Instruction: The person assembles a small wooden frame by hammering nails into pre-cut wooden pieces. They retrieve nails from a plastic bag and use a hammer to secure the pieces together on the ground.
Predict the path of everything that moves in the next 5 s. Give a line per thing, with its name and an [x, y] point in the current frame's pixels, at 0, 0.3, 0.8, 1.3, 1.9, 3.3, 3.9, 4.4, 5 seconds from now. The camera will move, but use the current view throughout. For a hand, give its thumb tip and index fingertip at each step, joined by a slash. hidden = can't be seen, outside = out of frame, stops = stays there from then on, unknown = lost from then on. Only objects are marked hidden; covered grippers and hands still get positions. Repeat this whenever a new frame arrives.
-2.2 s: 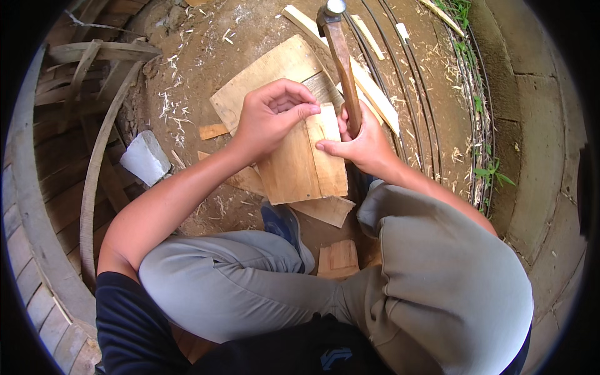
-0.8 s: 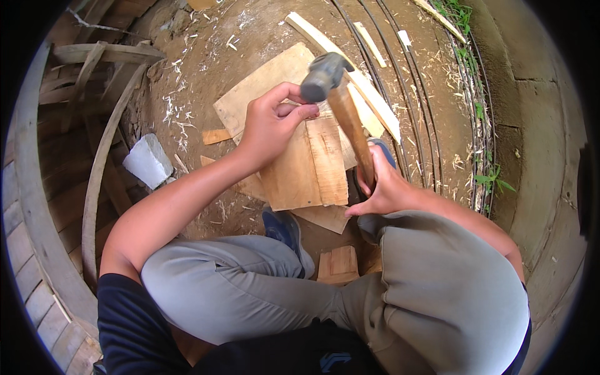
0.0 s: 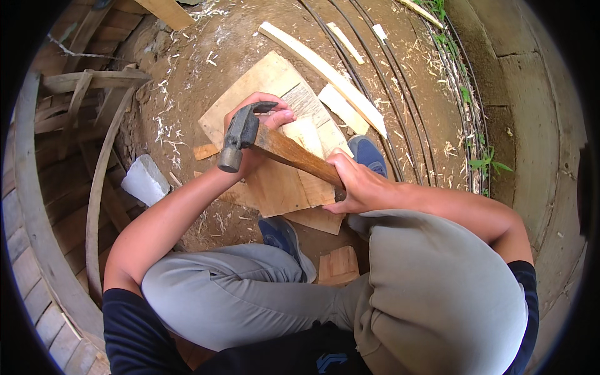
claw hammer with wooden handle: [277, 146] [274, 143] [338, 79] [320, 87] [315, 87] [315, 86] [324, 86] [322, 90] [328, 87]
small metal nail: hidden hidden [263, 105] [302, 132] [303, 129] [299, 137] [297, 136] [292, 160] [299, 137]
left hand: [288, 114]/[284, 108] [286, 117]/[282, 106] [256, 95]/[248, 83] [295, 133]/[291, 122] [294, 131]/[292, 121] [297, 141]/[296, 135] [290, 142]/[289, 138] [288, 163]/[283, 160] [290, 140]/[293, 137]
right hand: [329, 208]/[326, 166] [327, 207]/[325, 164] [319, 173]/[342, 136] [313, 175]/[329, 129] [311, 174]/[328, 130] [312, 177]/[327, 141] [312, 179]/[329, 137] [310, 187]/[326, 137] [311, 178]/[328, 137]

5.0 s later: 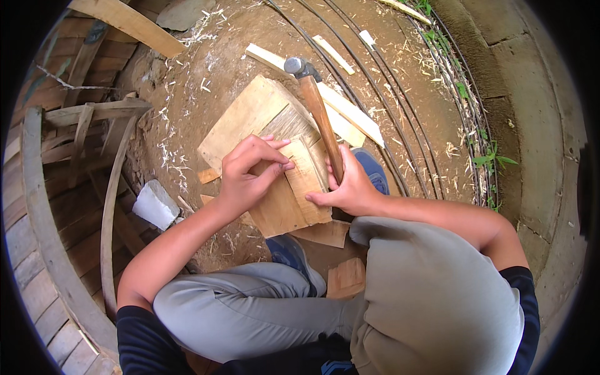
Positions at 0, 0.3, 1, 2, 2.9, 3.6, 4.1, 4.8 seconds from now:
claw hammer with wooden handle: [316, 105] [314, 105] [312, 108] [311, 108] [310, 108] [313, 100] [337, 77] [382, 85]
small metal nail: [291, 159] [284, 156] [285, 154] [287, 153] [289, 157] [290, 157] [297, 154] [303, 149]
left hand: [282, 163]/[284, 161] [279, 160]/[280, 156] [288, 157]/[287, 152] [288, 154]/[290, 149] [287, 157]/[292, 156] [288, 156]/[292, 154] [292, 157]/[296, 153] [302, 154]/[301, 151]
right hand: [307, 197]/[322, 155] [306, 196]/[320, 155] [305, 196]/[318, 152] [305, 195]/[320, 153] [304, 195]/[319, 152] [306, 193]/[325, 144] [371, 153]/[360, 144] [406, 150]/[413, 122]

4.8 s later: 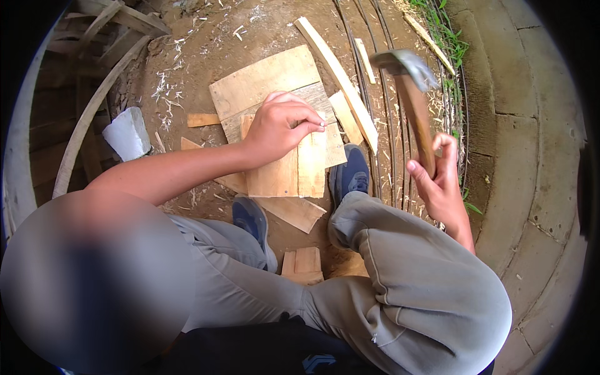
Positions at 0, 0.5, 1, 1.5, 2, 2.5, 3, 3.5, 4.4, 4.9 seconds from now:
claw hammer with wooden handle: [414, 103] [383, 144] [378, 145] [371, 149] [379, 148] [370, 149] [380, 151] [393, 131] [371, 147] [387, 141]
left hand: [319, 129]/[320, 126] [322, 129]/[320, 125] [318, 128]/[318, 123] [318, 127]/[318, 122] [317, 127]/[319, 122] [317, 128]/[319, 122] [319, 130]/[318, 122] [308, 158]/[313, 113] [311, 154]/[300, 102] [314, 154]/[301, 100]
right hand: [413, 160]/[425, 141] [411, 182]/[412, 155] [404, 186]/[405, 161] [400, 186]/[401, 161] [403, 187]/[404, 161] [399, 186]/[401, 159] [404, 191]/[408, 160] [413, 184]/[418, 155] [404, 183]/[406, 157] [408, 184]/[411, 159]

